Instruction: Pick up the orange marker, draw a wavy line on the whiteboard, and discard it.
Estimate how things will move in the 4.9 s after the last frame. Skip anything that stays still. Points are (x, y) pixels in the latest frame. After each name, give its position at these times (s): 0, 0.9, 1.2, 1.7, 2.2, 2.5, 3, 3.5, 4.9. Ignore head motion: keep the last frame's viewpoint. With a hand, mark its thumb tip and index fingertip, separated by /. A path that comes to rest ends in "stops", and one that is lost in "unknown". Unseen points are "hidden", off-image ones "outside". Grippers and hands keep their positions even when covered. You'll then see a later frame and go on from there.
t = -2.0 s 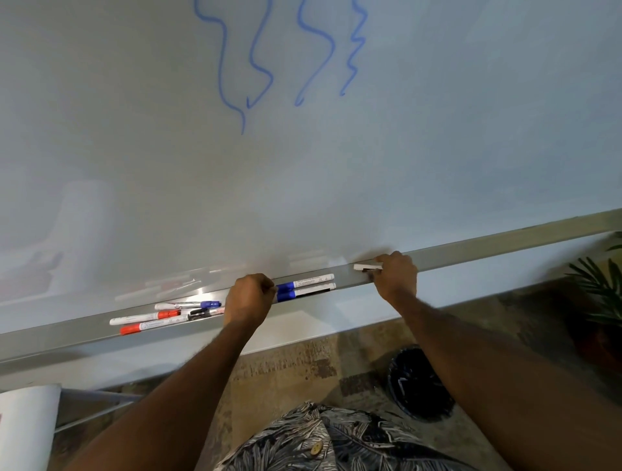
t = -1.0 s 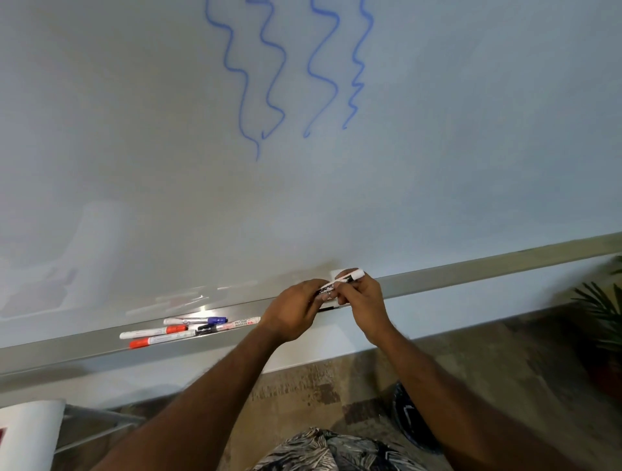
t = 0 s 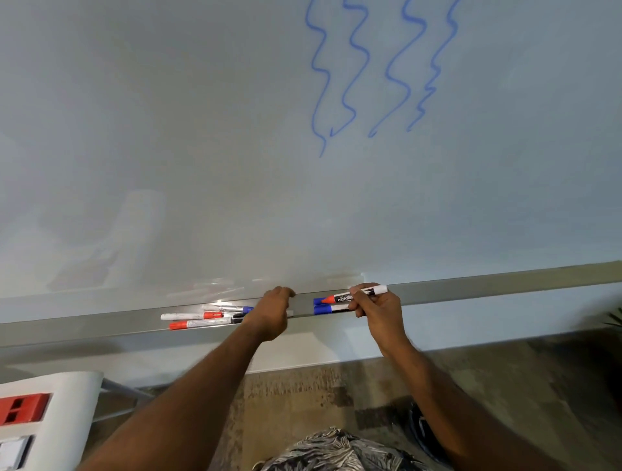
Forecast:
orange marker with black label: (355, 294) (360, 277) (346, 219) (336, 17) (285, 90) (300, 182) outside (301, 135) (351, 289)
left hand: (281, 311)/(292, 291) (269, 280)/(277, 267) (243, 194)/(244, 175) (248, 65)/outside (245, 81)/(213, 6) (241, 84)/(213, 14) (241, 91)/(213, 21) (239, 127)/(215, 63) (285, 315)/(291, 280)
right hand: (355, 291)/(352, 292) (360, 277)/(358, 275) (338, 211)/(346, 212) (330, 8)/outside (288, 91)/(284, 58) (293, 185)/(288, 161) outside (292, 143)/(286, 109) (340, 289)/(338, 275)

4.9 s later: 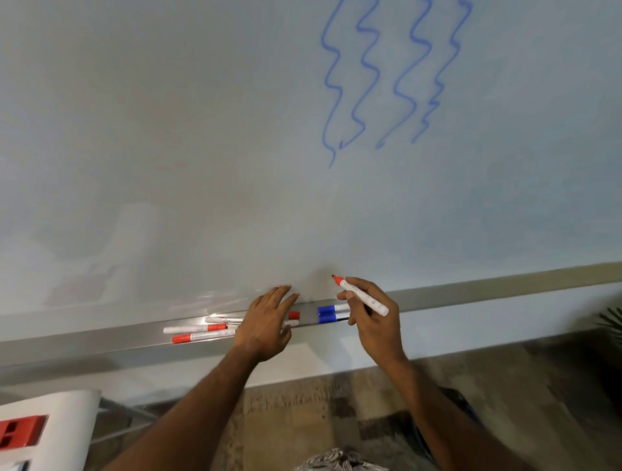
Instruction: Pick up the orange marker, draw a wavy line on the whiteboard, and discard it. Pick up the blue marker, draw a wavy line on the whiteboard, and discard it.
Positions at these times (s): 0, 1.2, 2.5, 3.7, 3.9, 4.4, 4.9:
orange marker with black label: (361, 295) (387, 322) (403, 323) (446, 381) (469, 407) (508, 429) (487, 429)
orange marker cap: (294, 315) hidden (378, 328) (438, 372) (459, 391) (504, 414) hidden
left hand: (292, 324)/(297, 288) (306, 307)/(308, 300) (364, 324)/(366, 329) (425, 364)/(427, 365) (437, 378)/(439, 377) (444, 383)/(443, 378) (438, 384)/(433, 351)
right hand: (349, 296)/(346, 282) (374, 322)/(372, 308) (389, 319)/(378, 324) (441, 380)/(439, 371) (470, 403)/(469, 400) (545, 410)/(539, 401) (489, 427)/(500, 401)

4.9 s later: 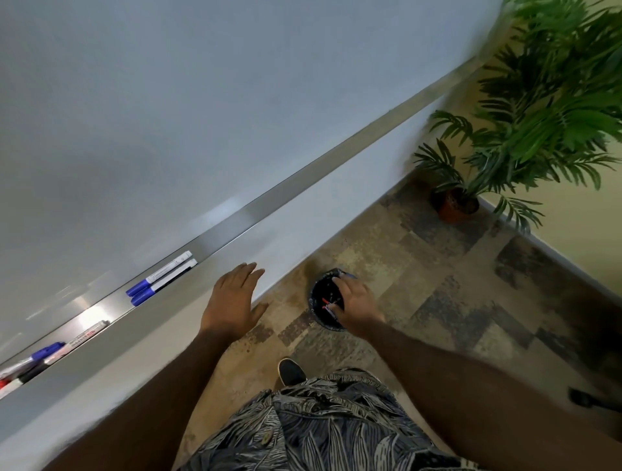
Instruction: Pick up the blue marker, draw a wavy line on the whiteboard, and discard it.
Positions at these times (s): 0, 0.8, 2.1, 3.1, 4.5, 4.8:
blue marker: (27, 362) (27, 362) (29, 360) (85, 327) (156, 282) (166, 275)
blue marker cap: (49, 351) (49, 351) (26, 354) hidden hidden (88, 311)
left hand: (269, 298)/(259, 270) (133, 356)/(95, 326) outside (63, 361)/(79, 351) (78, 336)/(78, 309) (98, 319)/(102, 290)
right hand: (328, 303)/(333, 276) (162, 328)/(151, 286) (36, 353)/(40, 346) (60, 341)/(79, 336) (142, 273)/(145, 281) (154, 264)/(157, 272)

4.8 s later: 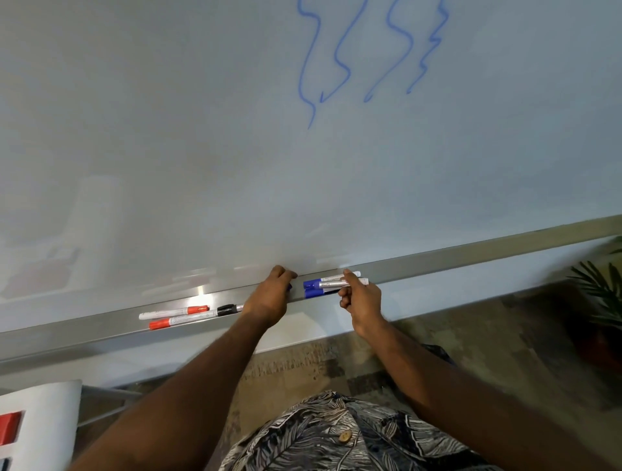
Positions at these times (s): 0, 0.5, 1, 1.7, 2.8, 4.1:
blue marker: (337, 284) (347, 286) (356, 275) (362, 124) outside (306, 101)
blue marker cap: (289, 286) (298, 294) (300, 297) stops
left hand: (284, 295)/(294, 273) (296, 299)/(299, 276) (298, 290)/(296, 266) (215, 105)/(199, 51) outside outside
right hand: (346, 273)/(342, 279) (356, 275)/(353, 280) (361, 265)/(359, 270) (347, 134)/(336, 122) outside (286, 84)/(290, 99)

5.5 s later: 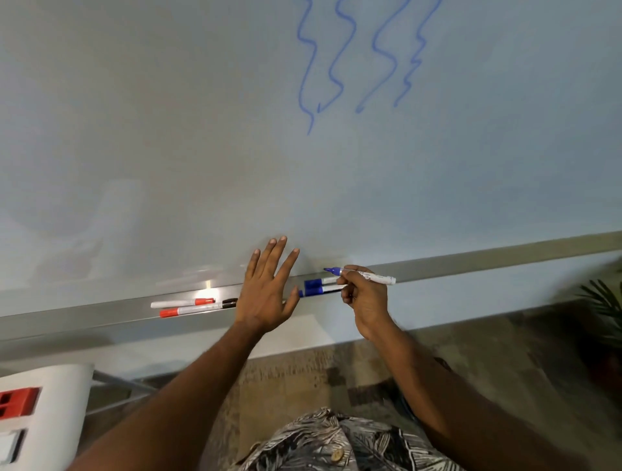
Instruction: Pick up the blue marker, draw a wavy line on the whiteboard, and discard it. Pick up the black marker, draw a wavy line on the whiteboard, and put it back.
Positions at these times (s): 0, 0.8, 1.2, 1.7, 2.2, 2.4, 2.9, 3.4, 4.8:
blue marker: (361, 276) (371, 304) (380, 303) (370, 294) (371, 288) (375, 282) (383, 285) (398, 329) hidden
blue marker cap: (300, 293) (299, 293) (299, 293) (323, 292) (344, 292) (348, 287) (359, 288) (384, 320) hidden
left hand: (299, 284)/(294, 247) (301, 298)/(297, 287) (299, 294)/(297, 288) (320, 297)/(323, 288) (337, 295)/(340, 289) (340, 292)/(344, 286) (351, 292)/(356, 287) (376, 319)/(377, 317) (417, 351)/(413, 321)
right hand: (342, 275)/(342, 272) (356, 303)/(356, 300) (363, 301)/(365, 299) (356, 292)/(354, 291) (357, 288)/(353, 291) (361, 284)/(355, 288) (369, 285)/(363, 290) (398, 326)/(403, 319) (467, 392)/(488, 367)

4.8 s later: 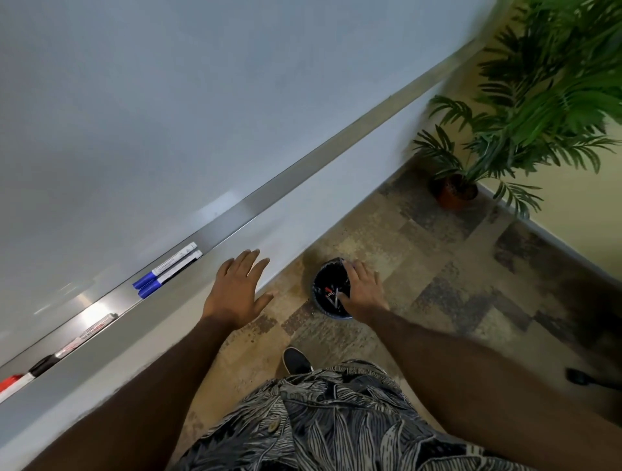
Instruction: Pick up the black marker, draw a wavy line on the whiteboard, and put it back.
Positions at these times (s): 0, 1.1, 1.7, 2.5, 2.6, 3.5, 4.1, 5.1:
black marker: (76, 343) (76, 343) (76, 343) (55, 339) (71, 336) (149, 308) (73, 262) hidden
black marker cap: (44, 365) (44, 365) (44, 365) (26, 353) (41, 350) (99, 323) (98, 324) hidden
left hand: (274, 289)/(264, 261) (98, 365)/(61, 340) (14, 421)/outside (13, 352)/(27, 348) (27, 345)/(45, 347) (96, 327)/(97, 318) (84, 313)/(74, 293) unknown
right hand: (338, 290)/(347, 260) (127, 341)/(109, 296) (50, 372)/(35, 348) (31, 356)/(38, 350) (41, 352)/(50, 345) (117, 322)/(122, 308) (15, 271)/(12, 270) unknown

